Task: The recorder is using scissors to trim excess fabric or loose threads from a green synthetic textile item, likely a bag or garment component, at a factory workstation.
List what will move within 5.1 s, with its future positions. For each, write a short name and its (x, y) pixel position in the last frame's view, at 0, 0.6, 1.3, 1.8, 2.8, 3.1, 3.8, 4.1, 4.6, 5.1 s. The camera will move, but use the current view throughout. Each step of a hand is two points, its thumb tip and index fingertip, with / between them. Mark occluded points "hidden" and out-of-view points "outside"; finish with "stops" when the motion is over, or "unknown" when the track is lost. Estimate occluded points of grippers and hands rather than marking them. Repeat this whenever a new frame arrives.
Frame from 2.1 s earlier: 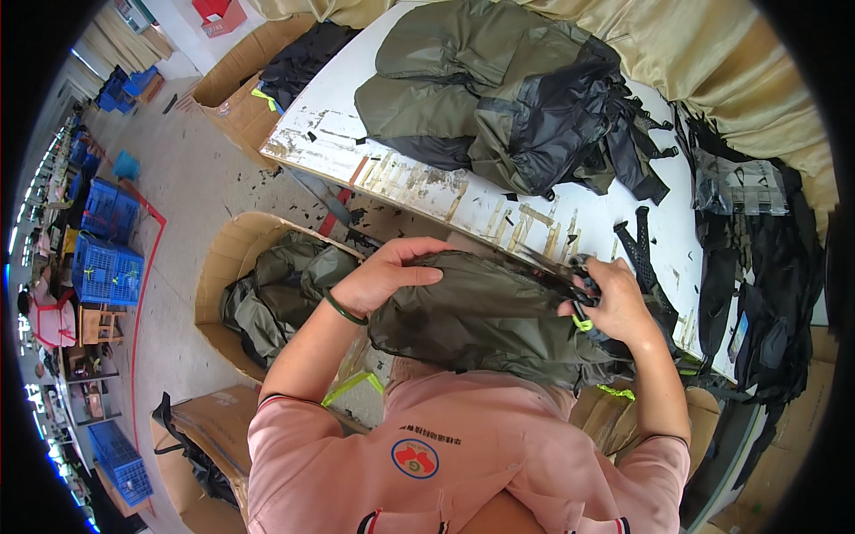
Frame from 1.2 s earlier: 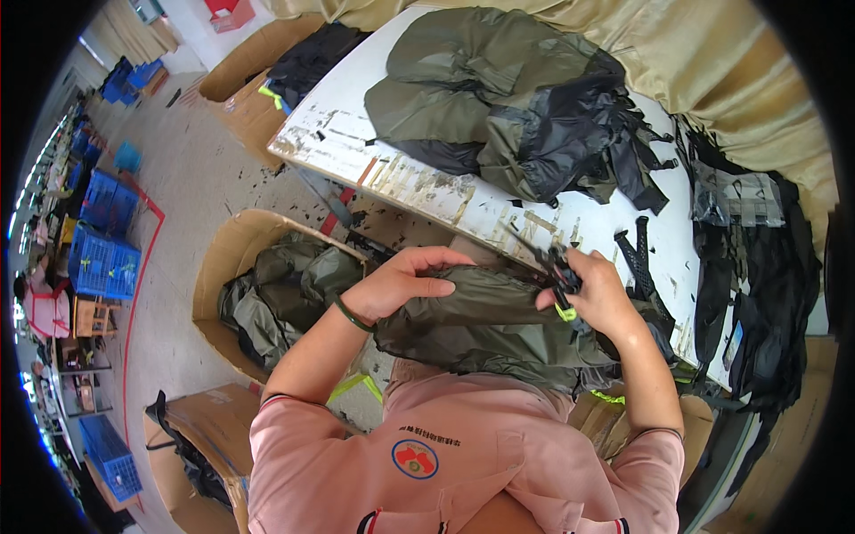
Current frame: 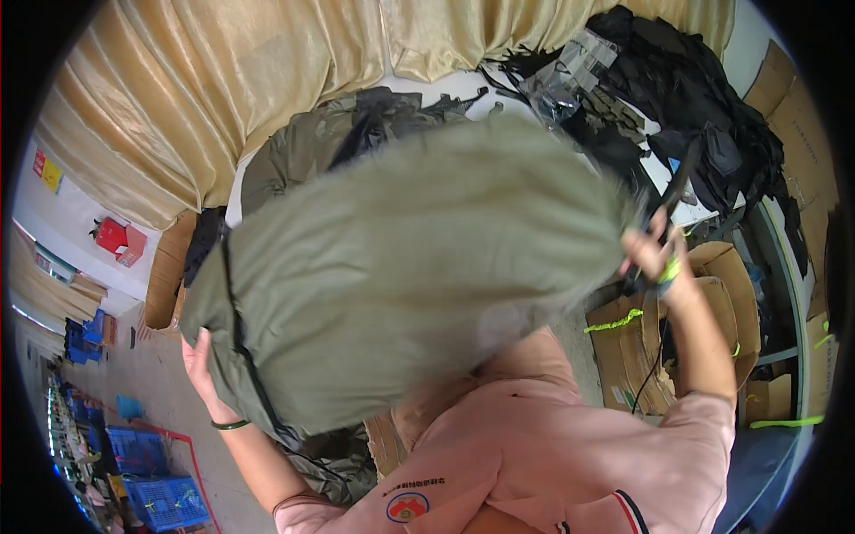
black scissors with neon-wrapped handle: (664, 220) (575, 358) (585, 284) (590, 286) (590, 281) (564, 263) (579, 258) (552, 275) (549, 277) (537, 279)
olive green and black bag: (407, 274) (472, 331) (489, 333) (487, 335) (486, 335) (481, 338) (461, 349) (458, 350) (455, 352) (454, 355)
left hand: (205, 329)/(208, 309) (519, 268)/(524, 243) (531, 298)/(546, 279) (533, 301)/(545, 282) (534, 305)/(549, 288) (524, 299)/(532, 274) (480, 326)/(471, 312) stops
right hand: (623, 234)/(632, 231) (568, 365)/(575, 358) (595, 307)/(608, 284) (599, 306)/(616, 287) (596, 303)/(612, 282) (557, 290)/(563, 273) (571, 283)/(581, 270) (575, 291)/(576, 256) (569, 294)/(577, 266) (559, 295)/(562, 264)

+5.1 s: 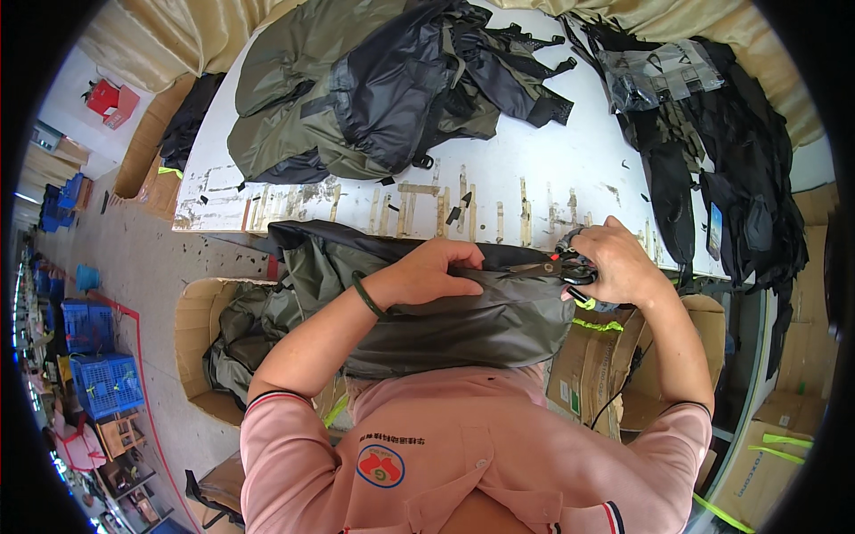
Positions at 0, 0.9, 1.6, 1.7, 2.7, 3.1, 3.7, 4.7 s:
black scissors with neon-wrapped handle: (556, 268) (549, 271) (548, 271) (548, 271) (582, 251) (573, 231) (430, 243) (382, 244)
olive green and black bag: (434, 318) (427, 320) (426, 319) (426, 319) (423, 297) (419, 304) (382, 320) (357, 330)
left hand: (479, 293)/(476, 276) (481, 294)/(483, 276) (483, 295)/(483, 278) (482, 295)/(483, 278) (346, 245)/(346, 228) (330, 255)/(340, 252) (350, 277)/(348, 264) (334, 277)/(339, 265)
right hand: (571, 296)/(589, 266) (564, 297)/(583, 268) (566, 301)/(583, 269) (565, 301)/(583, 269) (586, 271)/(597, 259) (580, 253)/(586, 242) (449, 265)/(466, 234) (402, 268)/(422, 233)

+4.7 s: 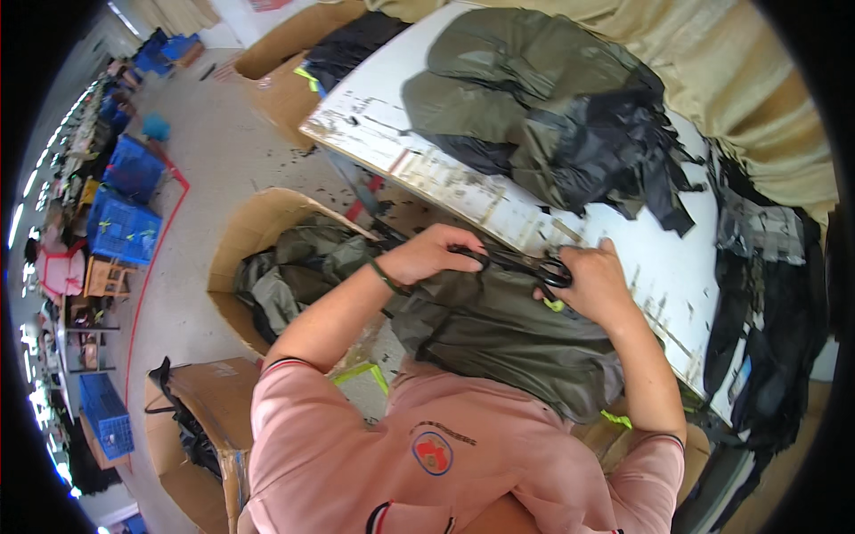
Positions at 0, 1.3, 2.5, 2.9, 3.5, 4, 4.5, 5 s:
black scissors with neon-wrapped handle: (534, 266) (652, 296) (753, 217) (708, 427) (648, 277) (696, 374) (667, 307) (690, 326)
olive green and black bag: (494, 327) (353, 318) stops
olive green and black bag: (548, 138) (550, 139) (595, 265) (592, 277) (549, 294) (560, 312) (551, 307) (551, 317)
left hand: (478, 269)/(486, 261) (626, 181)/(642, 172) (468, 220)/(459, 204) (455, 285)/(467, 290) (546, 246)/(552, 222) (529, 254)/(525, 242) (521, 254)/(519, 239) (651, 340)/(662, 324)
right hand: (541, 294)/(570, 275) (630, 297)/(639, 295) (735, 216)/(745, 211) (686, 434)/(703, 421) (644, 299)/(662, 294) (688, 370)/(695, 375) (662, 321)/(673, 312) (670, 343)/(678, 337)

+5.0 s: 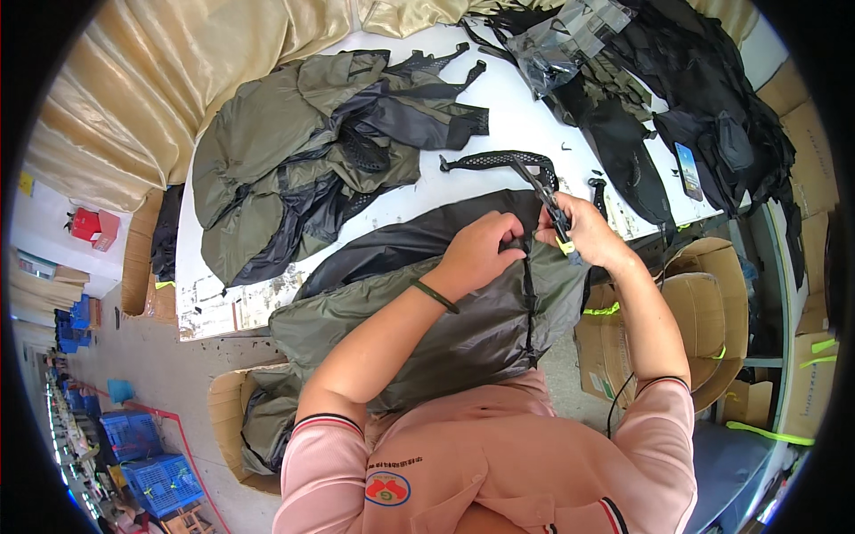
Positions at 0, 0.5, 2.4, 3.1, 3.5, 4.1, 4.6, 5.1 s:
black scissors with neon-wrapped handle: (549, 203) (576, 243) (574, 247) (449, 256) (407, 262) (406, 270) (390, 277) (386, 279)
olive green and black bag: (434, 314) (449, 321) (449, 323) (410, 325) (395, 336) (390, 342) (388, 345) (383, 346)
left hand: (521, 257)/(518, 233) (523, 275)/(527, 262) (525, 280)/(529, 272) (372, 313)/(370, 287) (356, 318)/(347, 278) stops
right hand: (545, 239)/(547, 226) (596, 265)/(609, 232) (597, 260)/(608, 236) (475, 279)/(481, 241) (433, 284)/(438, 246) (427, 294)/(434, 256) (412, 298)/(421, 260) (408, 300)/(417, 267)

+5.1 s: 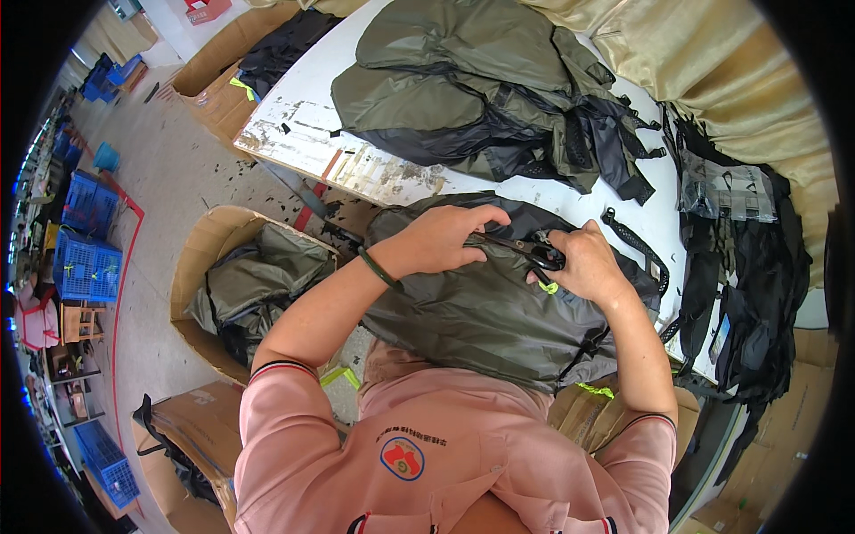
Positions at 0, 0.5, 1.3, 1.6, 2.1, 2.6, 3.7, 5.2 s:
black scissors with neon-wrapped handle: (528, 248) (550, 247) (498, 235) (507, 219) (679, 323) (759, 394) (648, 359) (642, 363)
olive green and black bag: (490, 302) (479, 292) (469, 305) (478, 310) (555, 277) (647, 232) (553, 340) (544, 338)
left hand: (482, 261)/(505, 223) (411, 232)/(418, 208) (427, 249)/(440, 228) (443, 255)/(454, 232) (481, 320)/(479, 299) (297, 107)/(311, 97) (610, 339)/(621, 323) (602, 361)/(630, 341)
right hand: (535, 279)/(560, 260) (539, 275)/(556, 264) (510, 267)/(536, 239) (493, 258)/(514, 231) unknown

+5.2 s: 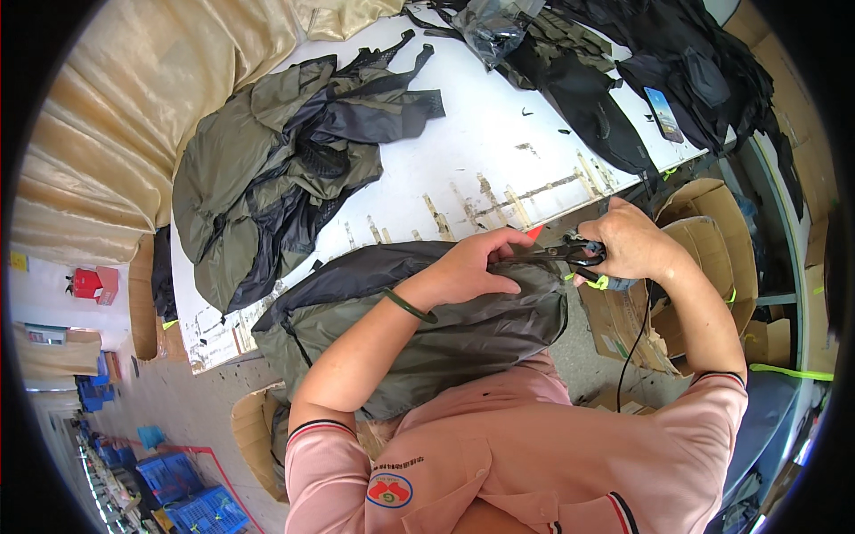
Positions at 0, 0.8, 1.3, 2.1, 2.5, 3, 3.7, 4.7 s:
black scissors with neon-wrapped handle: (566, 252) (547, 220) (519, 238) (507, 251) (500, 255) (496, 259) (498, 255) (506, 211)
olive green and black bag: (434, 334) (406, 334) (403, 344) (401, 347) (399, 347) (396, 346) (388, 349) (391, 341)
left hand: (517, 295)/(533, 246) (424, 285)/(417, 277) (435, 283)/(439, 284) (433, 288)/(437, 287) (432, 287)/(436, 288) (435, 288)/(437, 292) (401, 270)/(409, 273) (318, 334)/(308, 330)
right hand: (581, 288)/(601, 253) (543, 253)/(552, 244) (549, 251)/(551, 228) (534, 269)/(545, 238) (532, 274)/(542, 236) (526, 277)/(533, 242) (528, 267)/(529, 245) (517, 236)/(527, 210)

